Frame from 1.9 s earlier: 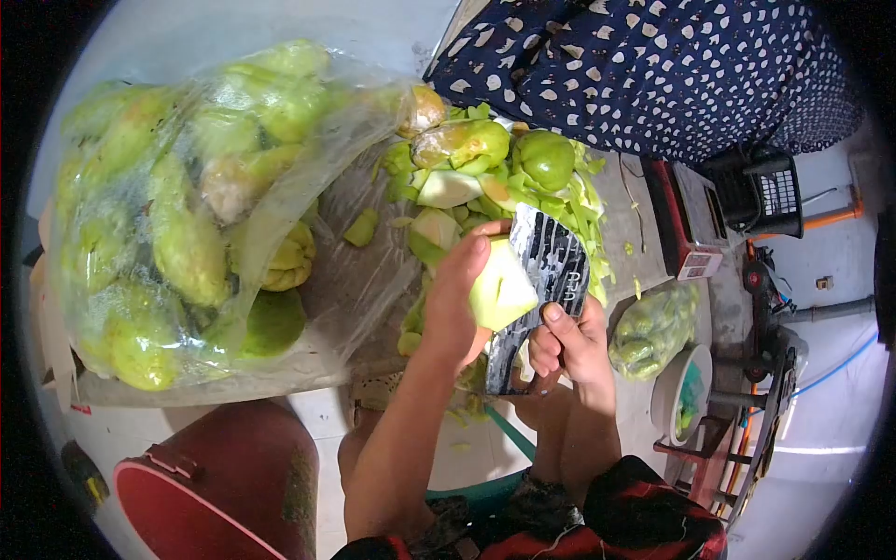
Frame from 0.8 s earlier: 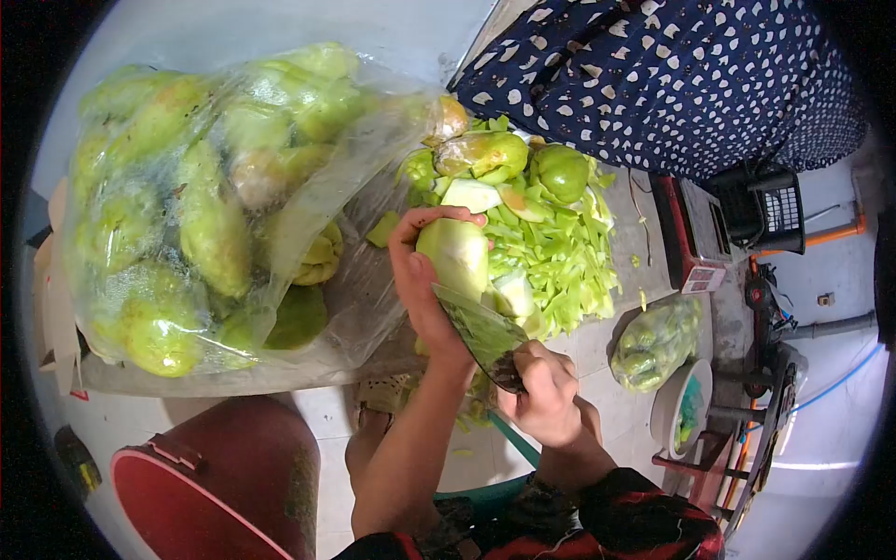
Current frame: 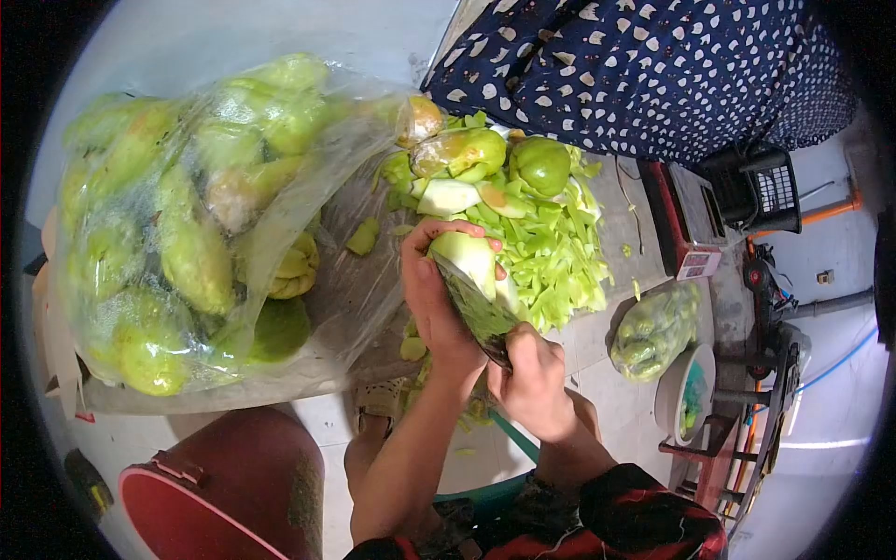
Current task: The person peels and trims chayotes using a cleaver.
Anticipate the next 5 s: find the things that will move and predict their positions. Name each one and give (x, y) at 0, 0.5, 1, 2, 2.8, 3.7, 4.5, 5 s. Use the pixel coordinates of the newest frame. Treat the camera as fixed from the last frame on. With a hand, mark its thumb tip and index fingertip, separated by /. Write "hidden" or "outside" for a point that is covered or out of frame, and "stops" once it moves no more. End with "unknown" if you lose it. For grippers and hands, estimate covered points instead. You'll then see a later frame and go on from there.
black patterned cleaver: (476, 308) (500, 293) (480, 303) (549, 263) (655, 274) (650, 279) (653, 282) (644, 278)
pale peeled chayote: (465, 262) (466, 259) (462, 258) (444, 260) (270, 328) hidden hidden hidden
pile of green chayote peels: (526, 246) (526, 246) (526, 246) (526, 246) (526, 246) (526, 246) (542, 240) (528, 222)
left hand: (420, 258)/(450, 230) (434, 253)/(463, 220) (433, 249)/(457, 222) (393, 230)/(446, 208) (190, 310)/(244, 234) (465, 406)/(418, 364) (552, 295)/(539, 229) (564, 269)/(540, 208)
right hand: (491, 363)/(506, 356) (511, 329)/(532, 340) (494, 340)/(511, 347) (542, 295)/(559, 311) (664, 276)/(665, 283) (675, 280)/(670, 284) (681, 285)/(673, 293) (669, 280)/(664, 285)

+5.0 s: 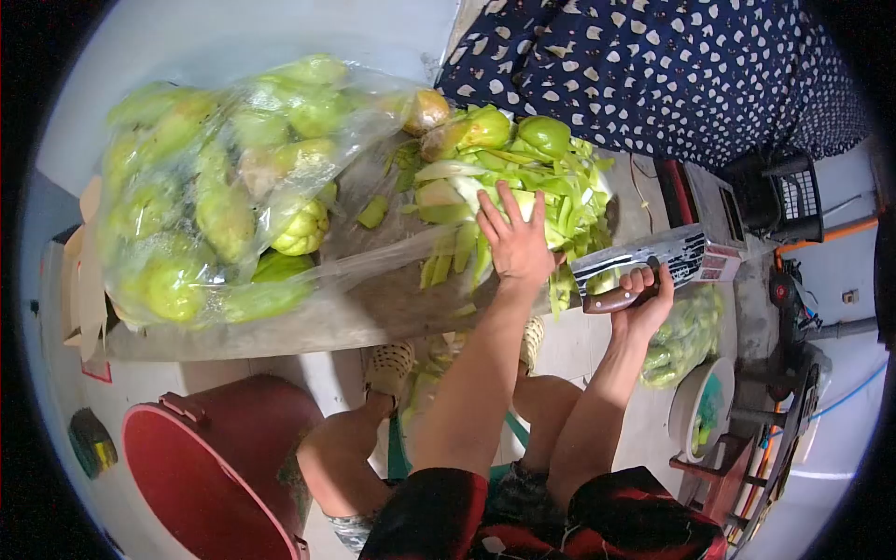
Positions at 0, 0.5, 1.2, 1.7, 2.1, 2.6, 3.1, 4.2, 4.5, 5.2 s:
black patterned cleaver: (638, 263) (638, 261) (627, 255) (545, 248) (504, 223) (473, 205) (491, 198) (527, 172) (527, 178) (505, 195)
ridged green chayote: (297, 224) (297, 224) (316, 191) (451, 201) (418, 191) (393, 187) (414, 182) (369, 203) (437, 200) (431, 195)
left hand: (561, 253)/(537, 192) (421, 225)/(415, 177) (340, 216)/(313, 161) (445, 213)/(442, 164) (406, 214)/(413, 144) (379, 211)/(381, 143) (403, 204)/(398, 140) (308, 175)/(356, 141) (420, 188)/(422, 158) (459, 224)/(419, 150)
right hand: (665, 266)/(659, 271) (667, 265)/(658, 272) (649, 255)/(646, 260) (538, 264)/(555, 275) (516, 253)/(533, 255) (483, 246)/(506, 242) (511, 232)/(524, 232) (528, 201)/(549, 218) (524, 208)/(547, 221) (511, 229)/(536, 231)

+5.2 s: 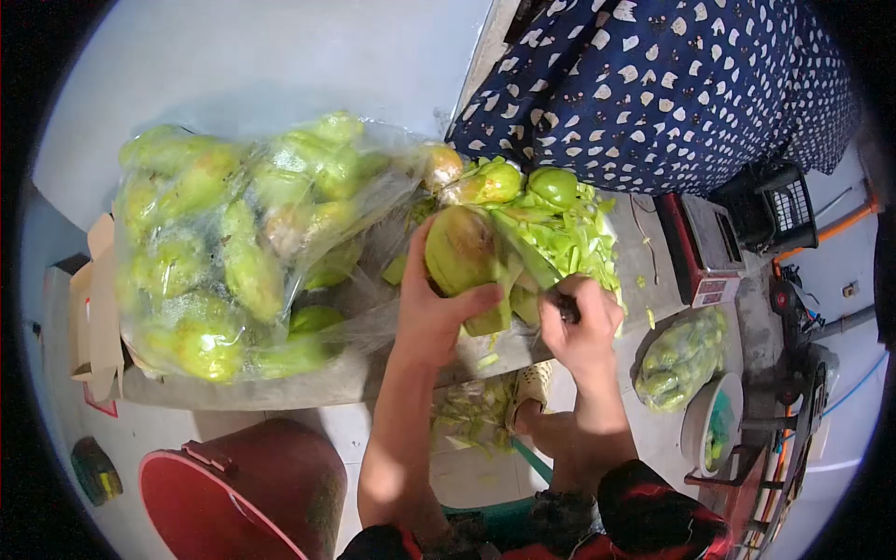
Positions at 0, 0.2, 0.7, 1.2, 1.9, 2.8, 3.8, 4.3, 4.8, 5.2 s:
black patterned cleaver: (535, 263) (488, 307) (473, 308) (484, 284) (542, 242) (486, 289) (491, 296) (543, 240) (485, 315) (470, 341)
ridged green chayote: (466, 263) (451, 250) (446, 254) (462, 263) (465, 270) (455, 273) (458, 277) (439, 283) (435, 270) (438, 267)
left hand: (496, 292)/(452, 220) (482, 274)/(429, 216) (484, 283)/(428, 221) (481, 310)/(448, 236) (477, 323)/(454, 232) (478, 315)/(445, 232) (484, 329)/(470, 248) (454, 322)/(455, 254) (460, 312)/(442, 233) (477, 299)/(430, 226)
right hand: (541, 294)/(564, 295) (514, 345)/(528, 326) (503, 337)/(509, 329) (509, 317)/(518, 306) (551, 266)/(561, 266) (507, 313)/(517, 299) (510, 318)/(521, 304) (548, 268)/(558, 260) (492, 342)/(520, 321) (495, 354)/(509, 338)

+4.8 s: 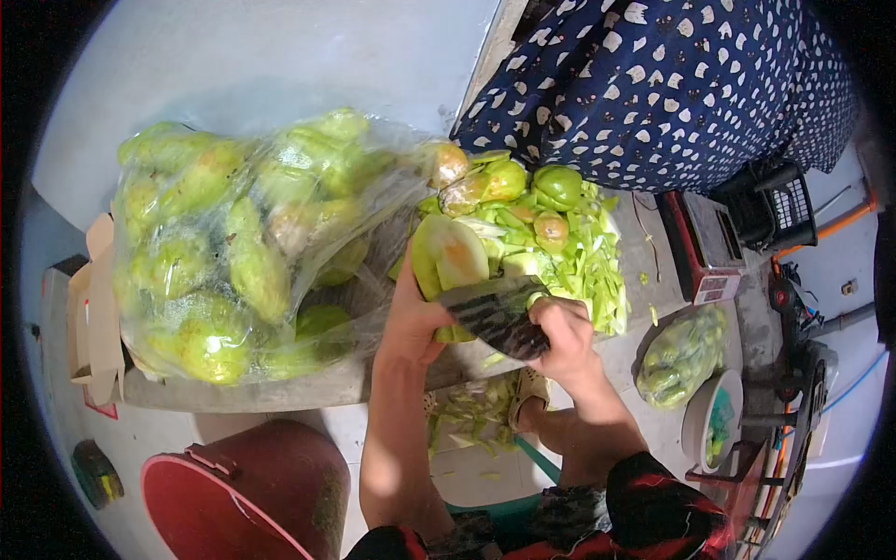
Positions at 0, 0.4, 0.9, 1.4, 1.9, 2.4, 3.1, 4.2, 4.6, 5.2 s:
black patterned cleaver: (497, 312) (482, 339) (492, 312) (532, 245) (529, 250) (480, 321) (454, 358) (462, 353) (469, 330) (463, 343)
ridged green chayote: (448, 267) (449, 265) (460, 266) (475, 282) (442, 283) (436, 270) (441, 281) stops
left hand: (475, 310)/(453, 230) (490, 297)/(441, 223) (494, 317)/(459, 236) (493, 327)/(483, 250) (420, 255)/(457, 246) (395, 245)/(433, 248) (404, 240)/(411, 248) (407, 246)/(421, 248) (400, 247)/(413, 247) (398, 249)/(422, 250)
right hand: (504, 340)/(532, 318) (507, 351)/(522, 335) (508, 329)/(522, 313) (540, 277)/(551, 272) (539, 277)/(556, 283) (502, 336)/(514, 319) (491, 356)/(500, 357) (491, 355)/(499, 353) (499, 334)/(503, 325) (495, 354)/(499, 342)

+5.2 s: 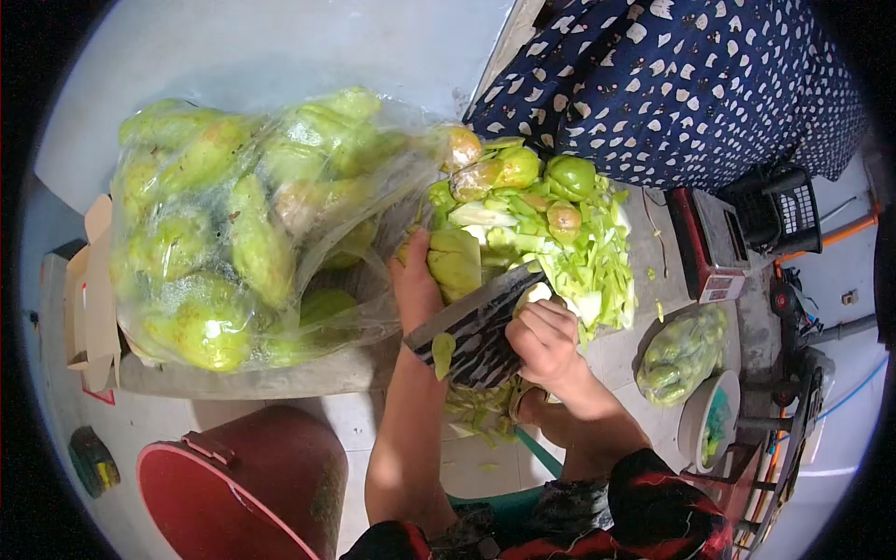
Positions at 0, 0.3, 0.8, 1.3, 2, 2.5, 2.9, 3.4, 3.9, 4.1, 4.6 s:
black patterned cleaver: (476, 332) (478, 328) (568, 253) (548, 246) (490, 331) (514, 280) (520, 254) (496, 327) (503, 306) (509, 294) (557, 248)
ridged green chayote: (452, 263) (454, 265) (450, 269) (452, 266) (467, 266) (458, 286) (476, 286) (467, 265) (474, 272) (475, 277) (464, 267)
left hand: (408, 233)/(433, 235) (409, 233)/(429, 234) (423, 230)/(452, 238) (414, 221)/(453, 219) (432, 234)/(473, 222) (430, 240)/(472, 228) (449, 238)/(482, 238) (434, 232)/(482, 219) (446, 239)/(487, 227) (449, 240)/(487, 232) (435, 230)/(476, 223)
right hand: (509, 344)/(514, 332) (504, 344)/(509, 336) (563, 280)/(579, 289) (556, 281)/(572, 280) (523, 335)/(530, 327) (529, 314)/(546, 299) (541, 286)/(554, 271) (532, 340)/(542, 329) (537, 322)/(539, 317) (535, 322)/(552, 312) (560, 279)/(577, 282)

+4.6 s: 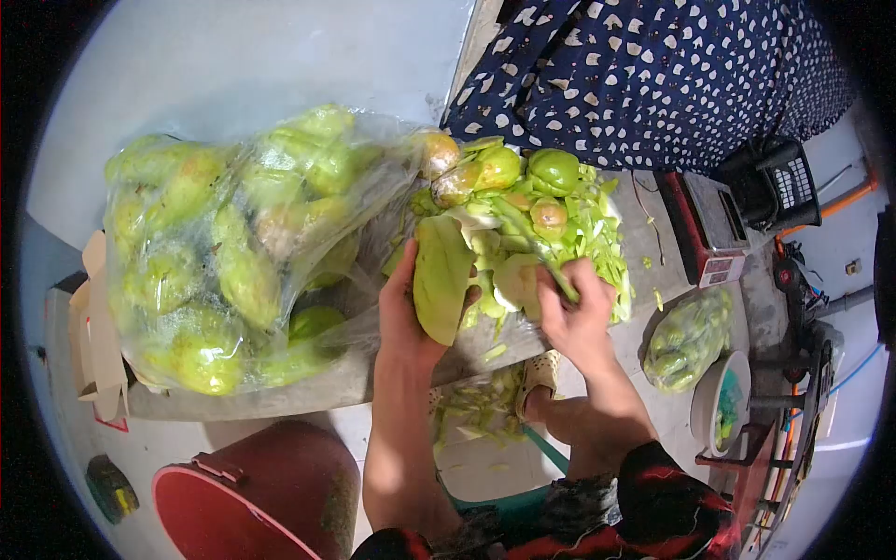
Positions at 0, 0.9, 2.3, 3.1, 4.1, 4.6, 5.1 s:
black patterned cleaver: (535, 249) (494, 279) (499, 272) (485, 317) (478, 341) (487, 312) (490, 310)
ridged green chayote: (441, 277) (435, 283) (449, 287) (440, 272) (435, 270) (456, 274) (432, 259)
left hand: (409, 243)/(450, 232) (408, 254)/(445, 239) (407, 255)/(453, 236) (401, 252)/(443, 233) (395, 250)/(443, 229) (407, 255)/(456, 237) (393, 244)/(430, 228)
right hand: (541, 281)/(558, 282) (508, 312)/(521, 295) (517, 309)/(527, 294) (507, 333)/(524, 323) (513, 355)/(527, 340) (519, 323)/(533, 316) (513, 336)/(528, 320)

